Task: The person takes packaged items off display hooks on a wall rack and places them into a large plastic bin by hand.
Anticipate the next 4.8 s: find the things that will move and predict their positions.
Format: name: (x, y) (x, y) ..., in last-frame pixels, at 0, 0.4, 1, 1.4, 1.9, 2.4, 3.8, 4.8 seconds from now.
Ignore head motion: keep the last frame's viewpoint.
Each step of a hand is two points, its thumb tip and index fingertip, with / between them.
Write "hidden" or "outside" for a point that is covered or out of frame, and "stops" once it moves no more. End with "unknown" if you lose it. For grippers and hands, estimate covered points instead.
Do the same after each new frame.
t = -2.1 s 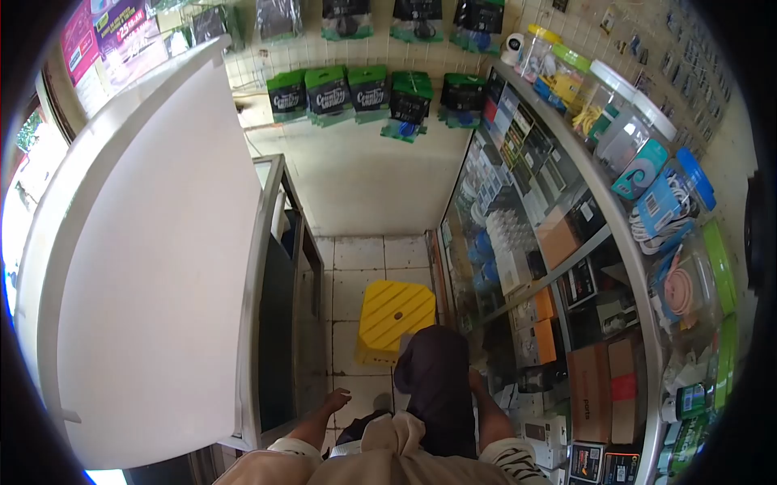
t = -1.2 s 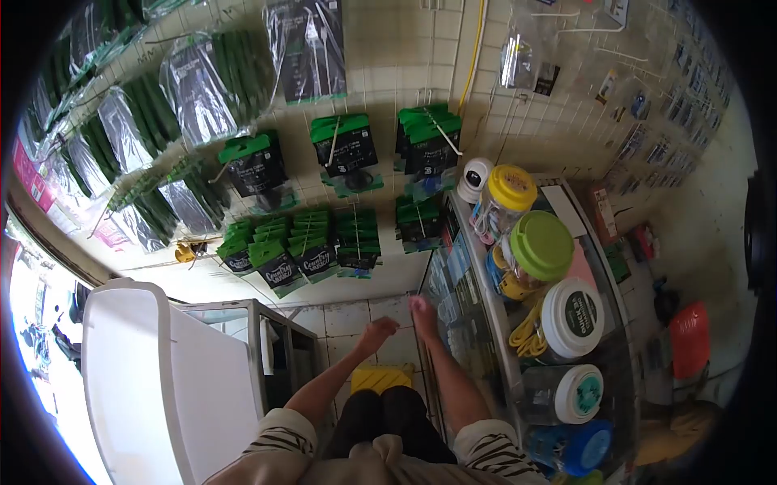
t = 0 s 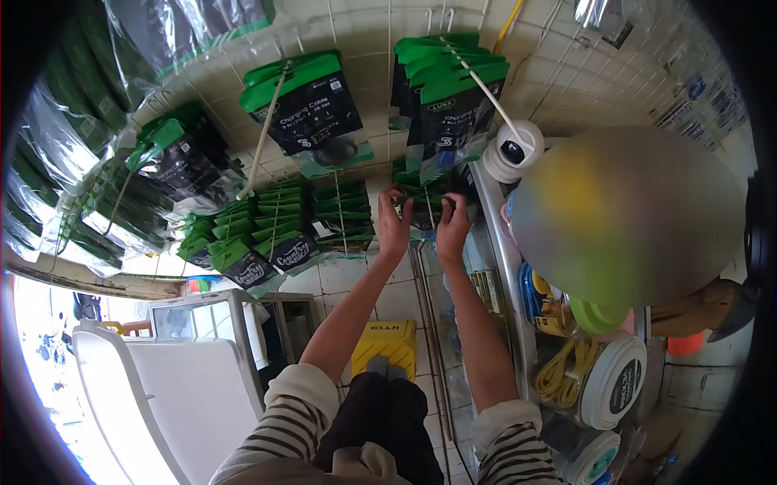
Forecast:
green and black cable package: (424, 211) (428, 251) (285, 388) (100, 427) (138, 397) (173, 368) hidden hidden
left hand: (410, 202)/(398, 192) (416, 227)/(405, 209) (197, 389)/(186, 379) unknown
right hand: (445, 200)/(449, 196) (455, 232)/(456, 228) (290, 422)/(298, 374) (103, 427)/(94, 411) (130, 392)/(127, 382) (172, 358)/(173, 346) (464, 281)/(462, 265) (440, 186)/(450, 172)

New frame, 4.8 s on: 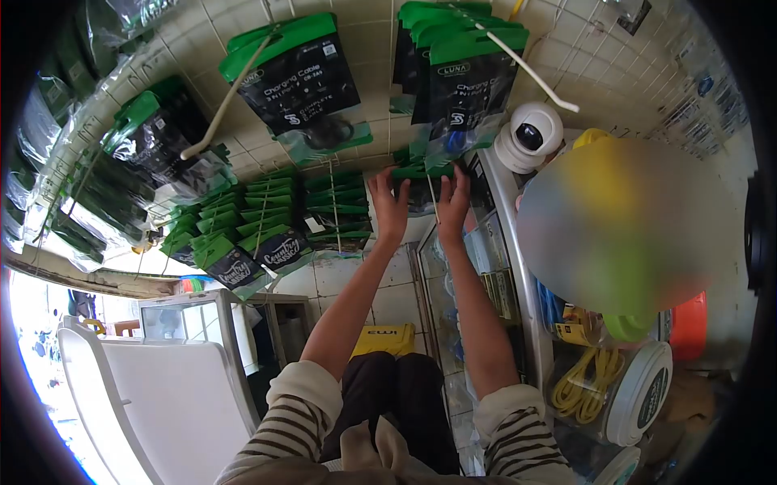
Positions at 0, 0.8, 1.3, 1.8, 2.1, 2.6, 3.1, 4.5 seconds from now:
green and black cable package: (420, 189) (426, 195) (437, 258) (271, 474) hidden hidden (151, 378) (165, 366)
left hand: (406, 182)/(393, 165) (406, 183)/(396, 172) (415, 232)/(404, 228) (166, 409)/(149, 390) unknown
right hand: (445, 177)/(456, 162) (449, 182)/(459, 171) (465, 231)/(472, 224) (346, 439)/(368, 367) unknown

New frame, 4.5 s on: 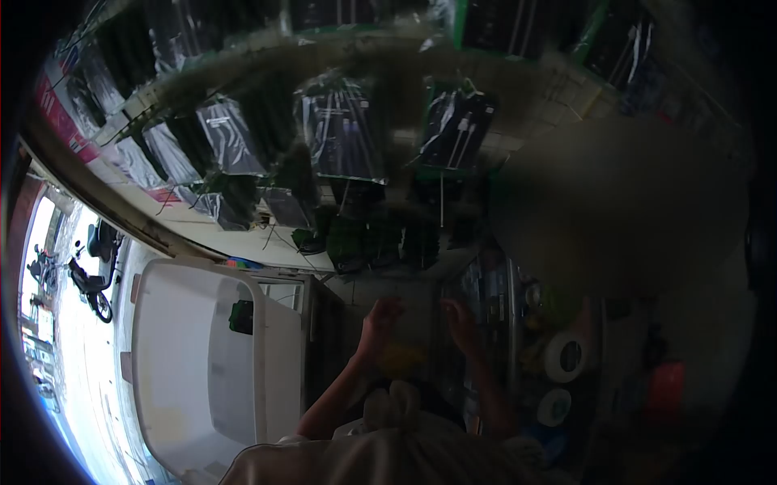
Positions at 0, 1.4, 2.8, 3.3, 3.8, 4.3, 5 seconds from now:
green and black cable package: hidden (467, 231) (433, 298) (200, 328) (220, 329) (249, 320) (239, 320)
left hand: (394, 314)/(396, 300) (462, 232)/(459, 224) (404, 283)/(392, 273) (209, 357)/(181, 349) (220, 341)/(207, 346) (249, 321)/(242, 331) (213, 358)/(205, 349)
right hand: (447, 308)/(443, 302) (478, 232)/(486, 221) (446, 310)/(457, 288) (198, 317)/(197, 300) (216, 318)/(213, 309) (247, 306)/(247, 301) (227, 321)/(220, 320)

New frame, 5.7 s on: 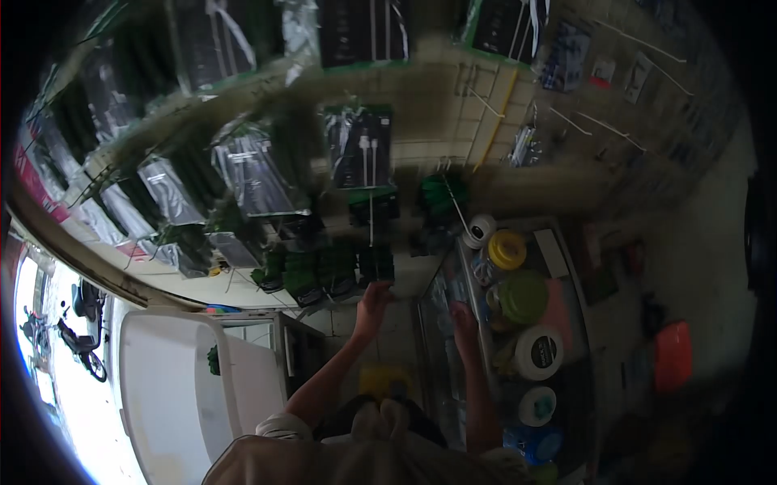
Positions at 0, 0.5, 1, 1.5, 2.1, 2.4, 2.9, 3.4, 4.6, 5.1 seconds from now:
green and black cable package: (429, 241) (429, 241) (422, 247) (427, 274) (406, 307) (279, 325) (139, 393) (202, 362) (217, 366) (217, 366)
left hand: (387, 295)/(388, 284) (418, 262)/(412, 249) (417, 252)/(408, 241) (419, 270)/(414, 264) (388, 305)/(381, 295) (260, 342)/(233, 329) (164, 407)/(139, 408) (208, 373)/(193, 376) (252, 311)/(249, 300) (353, 288)/(349, 274)
right hand: (455, 310)/(453, 305) (440, 256)/(444, 246) (433, 248)/(441, 237) (440, 270)/(448, 261) (426, 311)/(431, 298) (314, 334)/(315, 320) (151, 377)/(149, 369) (211, 353)/(210, 342) (319, 281)/(315, 282) (402, 279)/(399, 274)

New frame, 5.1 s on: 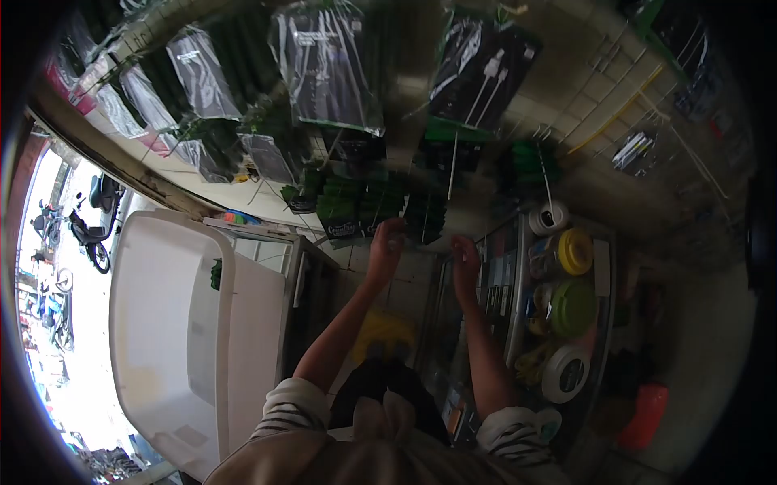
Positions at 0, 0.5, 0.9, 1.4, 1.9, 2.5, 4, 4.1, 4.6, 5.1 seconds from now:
green and black cable package: (424, 226) (423, 233) (419, 256) (407, 281) (208, 314) (141, 322) (229, 318) stops
left hand: (401, 238)/(401, 221) (410, 237)/(410, 221) (410, 242)/(410, 236) (391, 269)/(387, 263) (171, 323)/(165, 319) (141, 324)/(122, 331) (156, 309)/(150, 309) (146, 318)/(137, 311) (303, 265)/(302, 255) (410, 242)/(408, 223)
right hand: (458, 243)/(455, 237) (434, 235)/(444, 225) (435, 242)/(437, 239) (426, 267)/(433, 255) (244, 313)/(239, 282) (145, 305)/(147, 295) (155, 297)/(152, 295) (147, 285)/(141, 287) (365, 249)/(358, 252) (449, 248)/(447, 245)

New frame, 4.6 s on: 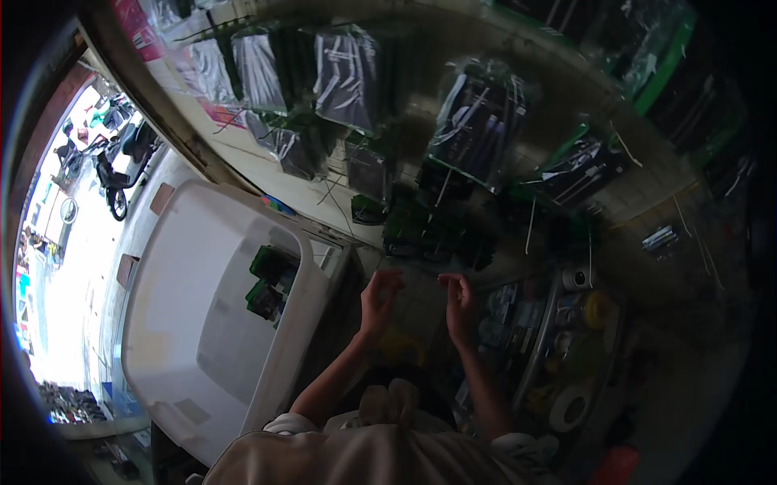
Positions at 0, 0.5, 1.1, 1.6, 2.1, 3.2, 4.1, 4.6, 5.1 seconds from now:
bunch of green and black cable packages: (475, 252) (475, 252) (475, 257) (470, 276) (462, 302) (218, 298) (263, 298) (254, 306) (228, 313)
left hand: (395, 283)/(396, 273) (468, 275)/(470, 259) (467, 257)/(470, 240) (467, 265)/(465, 250) (458, 289)/(455, 276) (200, 314)/(192, 308) (264, 310)/(244, 311) (260, 302)/(244, 299) (292, 358)/(289, 352)
right hand: (452, 279)/(443, 280) (497, 287)/(496, 284) (485, 260)/(492, 255) (486, 269)/(488, 268) (481, 295)/(483, 292) (237, 298)/(241, 280) (271, 292)/(273, 287) (258, 293)/(257, 289) (351, 319)/(342, 314)

